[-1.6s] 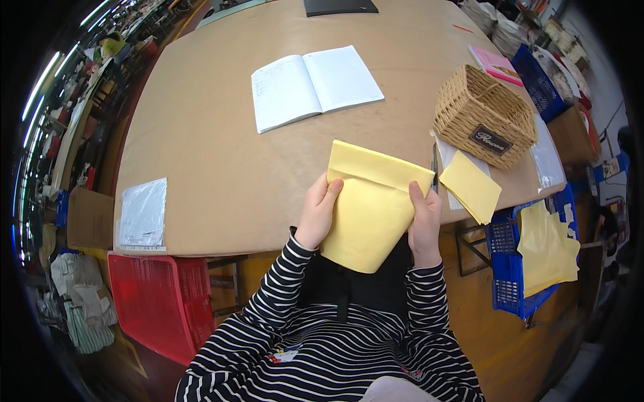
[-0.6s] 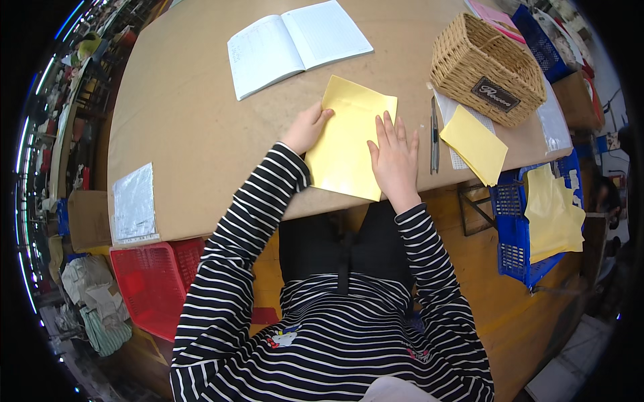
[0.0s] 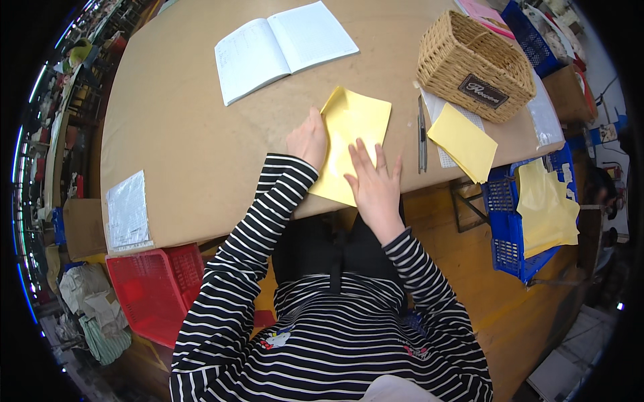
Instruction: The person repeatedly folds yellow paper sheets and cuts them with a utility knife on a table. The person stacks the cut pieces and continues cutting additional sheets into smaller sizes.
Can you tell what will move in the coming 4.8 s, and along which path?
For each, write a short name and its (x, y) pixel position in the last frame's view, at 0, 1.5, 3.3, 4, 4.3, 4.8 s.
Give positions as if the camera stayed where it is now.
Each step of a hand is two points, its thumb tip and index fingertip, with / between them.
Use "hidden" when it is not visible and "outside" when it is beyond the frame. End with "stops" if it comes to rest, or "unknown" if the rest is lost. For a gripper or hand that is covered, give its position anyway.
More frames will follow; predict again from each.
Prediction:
stack of yellow paper sheets: (352, 143) (351, 148) (348, 142) (325, 131) (322, 134) (325, 138)
metal utility knife: (422, 133) (380, 115) (370, 201) (415, 231) (411, 238) (386, 232)
left hand: (321, 119)/(316, 123) (321, 120)/(316, 120) (321, 115)/(313, 122) (296, 115)/(304, 118) (292, 117)/(301, 120) (296, 120)/(276, 104)
right hand: (346, 177)/(352, 147) (390, 135)/(388, 126) (387, 208)/(378, 197) (381, 217)/(383, 190) (370, 221)/(370, 195) (364, 213)/(361, 198)

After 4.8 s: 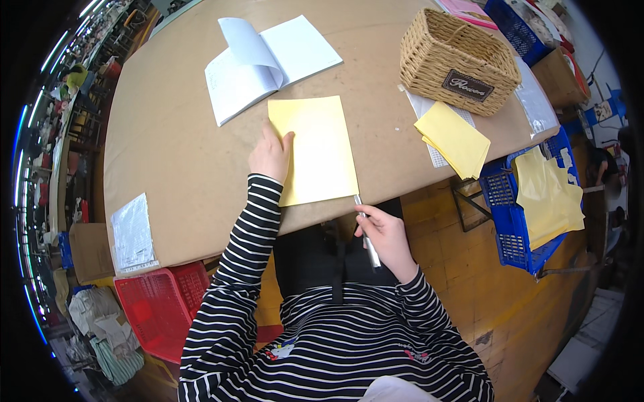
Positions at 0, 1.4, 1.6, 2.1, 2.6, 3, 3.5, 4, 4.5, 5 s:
stack of yellow paper sheets: (317, 150) (317, 166) (318, 165) (323, 179) (324, 178) (324, 179) (324, 176) (324, 176) (340, 182) (352, 176)
metal utility knife: (367, 235) (375, 229) (375, 223) (375, 231) (374, 199) (372, 174) (379, 114) (383, 124) stops
cut yellow paper piece: hidden hidden hidden hidden hidden hidden hidden hidden (301, 170) (234, 178)
left hand: (287, 135)/(267, 121) (348, 130)/(341, 108) (348, 131)/(341, 108) (355, 148)/(351, 123) (355, 148)/(351, 123) (352, 146)/(348, 121) (354, 155)/(351, 124) (321, 222)/(329, 197) (273, 195)/(284, 191) (250, 212)/(232, 200)
right hand: (360, 220)/(356, 206) (377, 243)/(379, 223) (377, 236)/(377, 217) (375, 242)/(377, 221) (376, 212)/(378, 193) (372, 182)/(374, 164) (377, 120)/(380, 110) (374, 229)/(372, 225) (358, 221)/(351, 210) (397, 206)/(387, 203)

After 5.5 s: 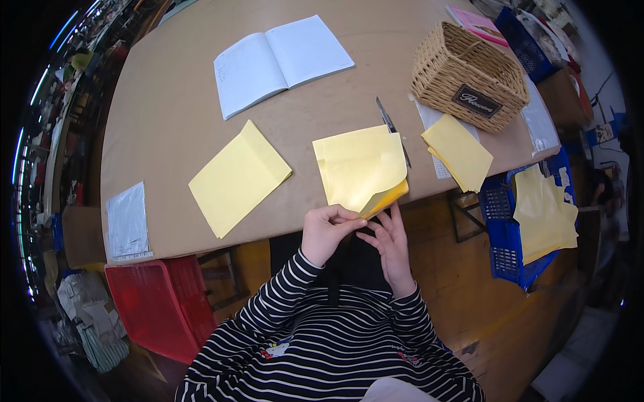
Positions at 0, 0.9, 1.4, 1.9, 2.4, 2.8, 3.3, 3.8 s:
stack of yellow paper sheets: (364, 173) (368, 186) (362, 187) (381, 178) (357, 156) (350, 176) (346, 160) (345, 175)
cut yellow paper piece: (358, 167) (193, 208) stops
cut yellow paper piece: hidden hidden (356, 180) (267, 157) (229, 173) stops
left hand: (358, 219)/(358, 217) (311, 230)/(297, 195) (366, 237)/(367, 221) (222, 188)/(226, 182) (245, 196)/(216, 171) (294, 175)/(292, 156) (316, 182)/(318, 164) (320, 181)/(327, 167)
right hand: (380, 225)/(384, 199) (391, 217)/(393, 206) (388, 225)/(390, 211) (408, 213)/(408, 205) (415, 186)/(412, 174) (408, 183)/(413, 166) (373, 197)/(374, 181) (355, 209)/(374, 177)

